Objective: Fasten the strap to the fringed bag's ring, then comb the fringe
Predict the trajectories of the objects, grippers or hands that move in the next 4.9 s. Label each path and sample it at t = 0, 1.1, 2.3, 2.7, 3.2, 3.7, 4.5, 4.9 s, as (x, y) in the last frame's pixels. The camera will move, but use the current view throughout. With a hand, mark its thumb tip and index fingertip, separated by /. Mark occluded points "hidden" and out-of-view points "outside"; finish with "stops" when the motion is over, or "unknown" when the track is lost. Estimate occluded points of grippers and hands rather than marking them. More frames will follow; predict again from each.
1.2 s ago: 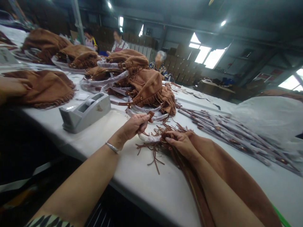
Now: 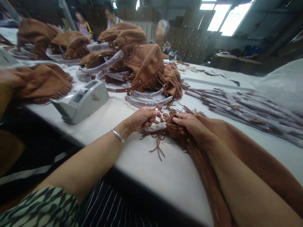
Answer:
brown fringed suede bag: (234, 154) (233, 154) (231, 153) (229, 151) (244, 156) (239, 155) (240, 157) (248, 164)
plastic-wrapped brown strap: (149, 128) (150, 127) (159, 131) (159, 130) (160, 127) (165, 127) (164, 124) (154, 121)
left hand: (162, 113)/(160, 115) (159, 106)/(159, 114) (168, 113)/(163, 116) (166, 107)/(165, 114) (167, 114)/(164, 117) (169, 132)/(173, 125) (167, 117)/(171, 106) (158, 101)/(158, 94)
right hand: (171, 120)/(170, 122) (168, 123)/(165, 125) (169, 121)/(169, 124) (166, 120)/(169, 125) (177, 114)/(178, 123) (177, 113)/(178, 123) (179, 111)/(179, 120) (187, 110)/(185, 117)

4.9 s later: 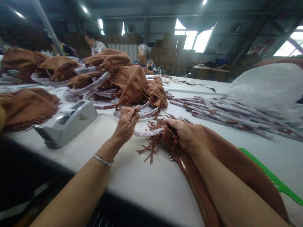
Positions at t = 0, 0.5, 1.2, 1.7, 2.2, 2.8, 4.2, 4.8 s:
brown fringed suede bag: (220, 163) (230, 165) (219, 156) (198, 146) (203, 148) (195, 145) (198, 146) (199, 146)
plastic-wrapped brown strap: (140, 134) (133, 106) (135, 135) (127, 135) (81, 149) (96, 137) (97, 137) (101, 136)
left hand: (141, 116)/(142, 108) (124, 35)/(141, 44) (166, 124)/(161, 133) (153, 125)/(155, 130) (153, 131)/(152, 136) (150, 134)/(153, 138) (152, 131)/(156, 133) (155, 128)/(157, 131)
right hand: (167, 121)/(167, 127) (177, 117)/(176, 124) (171, 119)/(171, 127) (161, 124)/(163, 131) (159, 126)/(162, 133) (156, 129)/(160, 135) (159, 126)/(161, 132) (160, 125)/(164, 132)

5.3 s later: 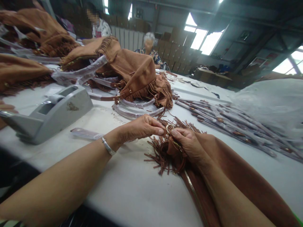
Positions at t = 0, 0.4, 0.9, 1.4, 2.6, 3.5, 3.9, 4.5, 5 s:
brown fringed suede bag: (223, 165) (221, 166) (219, 165) (219, 165) (224, 170) (217, 169) (217, 167) (216, 167) (215, 164)
plastic-wrapped brown strap: (97, 136) (98, 136) (99, 137) (100, 137) (134, 150) (122, 143) (101, 136) (103, 134) (104, 133)
left hand: (166, 132)/(167, 134) (167, 132)/(167, 134) (163, 137)/(162, 137) (162, 138)/(159, 138) (168, 130)/(161, 132) (161, 139)/(156, 145) (163, 139)/(162, 143) (164, 138)/(163, 141) (164, 136)/(162, 138)
right hand: (171, 130)/(173, 140) (170, 130)/(174, 139) (167, 134)/(171, 142) (166, 137)/(170, 145) (160, 144)/(164, 151) (167, 135)/(170, 143) (167, 136)/(172, 145) (167, 135)/(170, 144) (163, 140)/(166, 143)

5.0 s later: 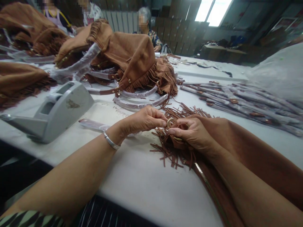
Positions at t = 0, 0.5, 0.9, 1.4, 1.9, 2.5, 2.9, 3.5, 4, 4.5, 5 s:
plastic-wrapped brown strap: (105, 128) (110, 132) (109, 133) (109, 134) (105, 133) (108, 132) (107, 129) (109, 129) (134, 139) (136, 144) (138, 148)
left hand: (170, 125)/(167, 127) (173, 122)/(164, 127) (173, 118)/(163, 124) (176, 116)/(165, 122) (173, 125)/(169, 130) (171, 127)/(169, 128) (170, 127)/(168, 129) (170, 127)/(169, 128) (170, 128)/(165, 130) (172, 128)/(166, 130) (176, 129)/(166, 131)
right hand: (168, 129)/(173, 132) (165, 131)/(170, 135) (163, 131)/(169, 132) (166, 127)/(169, 132) (170, 125)/(173, 129) (170, 125)/(174, 130) (170, 127)/(172, 131) (169, 127)/(171, 130) (169, 132)/(173, 136) (170, 135)/(173, 139) (169, 140)/(168, 141)

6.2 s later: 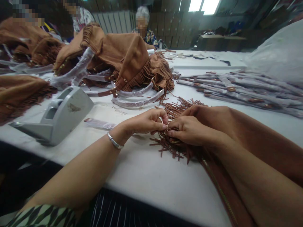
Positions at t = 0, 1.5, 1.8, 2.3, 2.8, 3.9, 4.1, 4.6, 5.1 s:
brown fringed suede bag: (234, 140) (225, 132) (218, 125) (229, 128) (237, 128) (272, 150) (272, 147) (271, 174) (253, 194)
plastic-wrapped brown strap: (112, 127) (116, 114) (116, 114) (134, 115) hidden (212, 122) (201, 116) (206, 129) (187, 153)
left hand: (170, 128)/(167, 124) (168, 118)/(167, 109) (112, 109)/(113, 111) (116, 99)/(116, 102) (132, 78)/(126, 85) (193, 107)/(185, 112) (176, 105)/(168, 116) (192, 115)/(180, 125) (172, 117)/(170, 125)
right hand: (169, 133)/(173, 136) (175, 120)/(181, 125) (175, 120)/(179, 124) (177, 127)/(176, 130) (179, 116)/(176, 117) (194, 108)/(198, 122) (196, 105)/(199, 121) (189, 110)/(191, 123) (195, 124)/(191, 136)

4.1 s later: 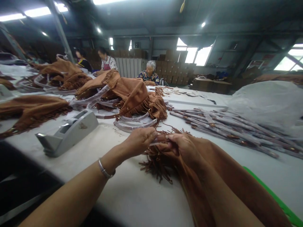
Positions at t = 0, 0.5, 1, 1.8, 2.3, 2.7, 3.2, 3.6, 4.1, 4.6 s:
brown fringed suede bag: (211, 170) (212, 192) (207, 215) (195, 175) (189, 153) (188, 154) (188, 156) (189, 157) (187, 161) (188, 161)
plastic-wrapped brown strap: (155, 142) (162, 150) (153, 166) (127, 150) (130, 140) (131, 142) (131, 144) (132, 147) (128, 145) (129, 145)
left hand: (157, 133)/(152, 141) (165, 142)/(158, 148) (155, 142)/(153, 149) (146, 135)/(143, 139) (157, 142)/(154, 147) (156, 140)/(152, 144) (162, 148)/(157, 149) (164, 147)/(159, 152) (158, 148)/(153, 152) (157, 148)/(154, 151)
right hand: (168, 135)/(171, 147) (164, 138)/(165, 148) (167, 149)/(167, 160) (162, 167)/(164, 151) (165, 156)/(169, 150) (165, 156)/(168, 152) (164, 157)/(167, 152) (161, 160)/(164, 154) (159, 164)/(161, 162) (160, 163)/(163, 161)

